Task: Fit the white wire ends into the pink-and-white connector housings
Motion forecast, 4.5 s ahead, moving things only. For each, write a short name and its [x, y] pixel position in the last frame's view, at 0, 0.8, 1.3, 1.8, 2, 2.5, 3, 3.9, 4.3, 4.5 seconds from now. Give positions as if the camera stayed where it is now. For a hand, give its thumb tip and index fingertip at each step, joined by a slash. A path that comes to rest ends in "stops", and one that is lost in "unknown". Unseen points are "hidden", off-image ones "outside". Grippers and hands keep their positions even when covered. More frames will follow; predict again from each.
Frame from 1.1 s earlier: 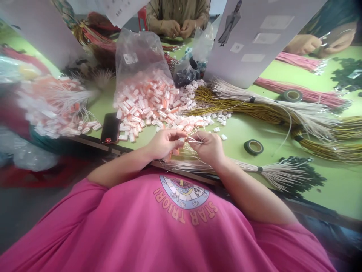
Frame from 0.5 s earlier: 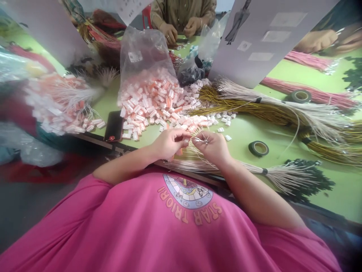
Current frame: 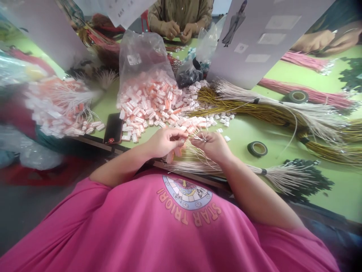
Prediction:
bunch of white wires: [196, 149] [204, 152] [201, 153] [200, 153] [200, 152] [200, 152] [197, 154] [203, 154] stops
pink-and-white connector housing: hidden [156, 118] [181, 139] [186, 138] [186, 138] [187, 137] [188, 139] hidden hidden hidden
pink-and-white connector housing: hidden hidden hidden hidden hidden hidden hidden [159, 122] [186, 143] [186, 138]
left hand: [184, 141]/[187, 137] [157, 121]/[157, 115] [186, 143]/[184, 133] [190, 139]/[189, 134] [189, 139]/[190, 134] [188, 140]/[189, 135] [190, 142]/[192, 139] [159, 125]/[159, 126] [187, 143]/[189, 138] [186, 139]/[190, 133]

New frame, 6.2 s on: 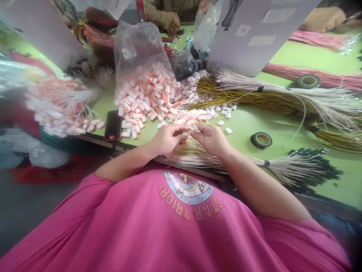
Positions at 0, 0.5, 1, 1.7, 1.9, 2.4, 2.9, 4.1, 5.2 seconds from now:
pink-and-white connector housing: hidden hidden hidden hidden hidden hidden hidden [175, 126] [186, 134]
left hand: [189, 135]/[189, 136] [154, 119]/[155, 116] [183, 134]/[184, 130] [188, 135]/[188, 134] [187, 135]/[189, 131] [189, 137]/[189, 137] [188, 138]/[191, 136] [175, 123]/[177, 119] [188, 138]/[190, 133]

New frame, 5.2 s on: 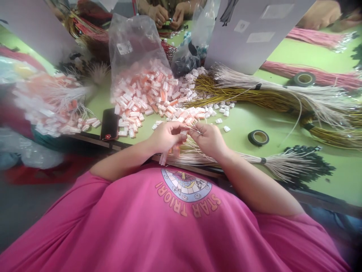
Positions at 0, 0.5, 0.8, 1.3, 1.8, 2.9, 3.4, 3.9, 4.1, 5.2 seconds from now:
pink-and-white connector housing: hidden hidden hidden [158, 117] [180, 133] hidden hidden hidden hidden hidden
pink-and-white connector housing: hidden hidden hidden hidden hidden [152, 120] [176, 137] [183, 132] stops
left hand: [186, 136]/[189, 131] [155, 115]/[156, 110] [150, 113]/[152, 112] [157, 117]/[163, 115] [182, 135]/[181, 128] [152, 121]/[153, 116] [176, 134]/[180, 133] [185, 133]/[188, 130] [185, 133]/[188, 128] [187, 136]/[191, 132]
right hand: [189, 131]/[195, 138] [193, 126]/[190, 125] [192, 130]/[191, 132] [192, 132]/[191, 133] [190, 133]/[188, 136] [192, 130]/[192, 126] [190, 131]/[193, 135] stops

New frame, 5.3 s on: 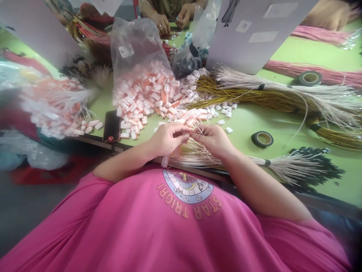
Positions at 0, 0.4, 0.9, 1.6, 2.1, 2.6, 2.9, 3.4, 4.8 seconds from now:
pink-and-white connector housing: hidden hidden [160, 120] [180, 138] [181, 136] [185, 137] hidden hidden hidden
left hand: [189, 137]/[193, 133] [149, 120]/[146, 120] [161, 123]/[163, 118] [185, 141]/[188, 134] [186, 142]/[186, 136] [188, 142]/[190, 137] [163, 126]/[165, 120] [148, 119]/[148, 118] [187, 144]/[187, 137]
right hand: [190, 134]/[194, 140] [195, 132]/[195, 129] [195, 133]/[196, 135] [194, 139]/[193, 142] [193, 138]/[192, 142] [190, 137]/[193, 142] [193, 132]/[192, 133] [193, 133]/[192, 135] [188, 138]/[189, 144]

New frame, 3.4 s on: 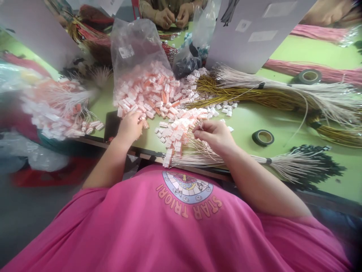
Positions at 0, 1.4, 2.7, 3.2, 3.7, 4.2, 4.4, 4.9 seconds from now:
bunch of white wires: [200, 147] [195, 153] [195, 151] [196, 151] [197, 151] [196, 152] [195, 153] [201, 144]
left hand: [148, 120]/[149, 119] [188, 143]/[188, 137] [185, 139]/[185, 129] [184, 138]/[185, 130] [185, 137]/[185, 131] [189, 140]/[189, 134] [189, 142]/[192, 137] [148, 127]/[147, 117]
right hand: [194, 133]/[193, 134] [189, 137]/[190, 143] [193, 137]/[192, 140] [195, 137]/[194, 141] [195, 135]/[195, 142] [192, 136]/[192, 142] [190, 137]/[193, 144] [198, 126]/[195, 128]

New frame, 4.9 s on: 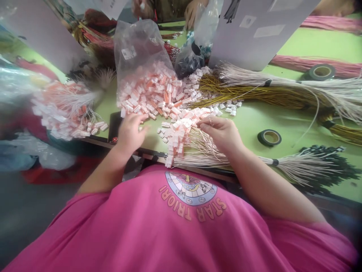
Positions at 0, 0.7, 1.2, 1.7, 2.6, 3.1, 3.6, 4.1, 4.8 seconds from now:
bunch of white wires: [204, 144] [202, 147] [202, 147] [200, 150] [198, 151] [197, 151] [201, 145] [199, 149] [197, 154]
pink-and-white connector housing: hidden hidden hidden [181, 135] [190, 135] [189, 136] hidden hidden hidden
pink-and-white connector housing: hidden hidden hidden hidden hidden hidden hidden [174, 127] [190, 138]
left hand: [150, 128]/[149, 118] [161, 134]/[151, 118] [151, 126]/[155, 125] [186, 138]/[185, 130] [189, 138]/[193, 135] [190, 140]/[193, 137] [144, 120]/[146, 115] [173, 127]/[173, 124] [192, 138]/[192, 135]
right hand: [200, 127]/[197, 128] [197, 133]/[198, 134] [195, 134]/[197, 137] [197, 137]/[196, 140] [195, 136]/[197, 141] [194, 137]/[198, 143] [198, 129]/[194, 125] [196, 134]/[194, 137] [196, 138]/[195, 145]

